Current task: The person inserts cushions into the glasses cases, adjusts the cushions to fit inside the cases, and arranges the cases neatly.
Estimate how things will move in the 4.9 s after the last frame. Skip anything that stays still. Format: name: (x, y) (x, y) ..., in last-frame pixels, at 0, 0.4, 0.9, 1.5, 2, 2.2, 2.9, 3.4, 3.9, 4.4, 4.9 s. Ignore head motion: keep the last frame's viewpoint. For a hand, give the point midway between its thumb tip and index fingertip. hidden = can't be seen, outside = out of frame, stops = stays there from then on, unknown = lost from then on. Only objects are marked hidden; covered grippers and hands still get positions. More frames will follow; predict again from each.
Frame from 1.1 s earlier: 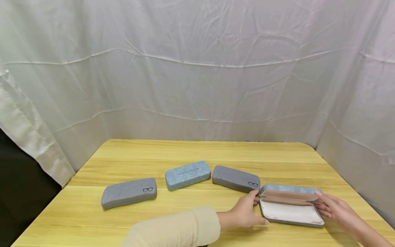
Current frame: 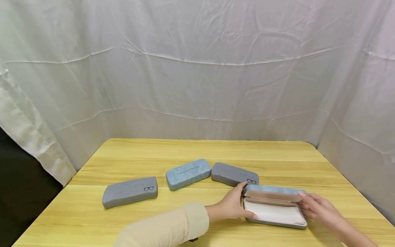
light blue glasses case: (275, 207) (269, 205) (260, 203) (256, 203) (256, 203) (256, 203) (256, 205) stops
left hand: (253, 197) (242, 198) (236, 202) (233, 206) stops
right hand: (304, 194) (297, 194) (287, 191) (280, 189) (272, 189) (272, 190) (274, 191) (274, 196) (274, 198) (274, 199) (274, 204)

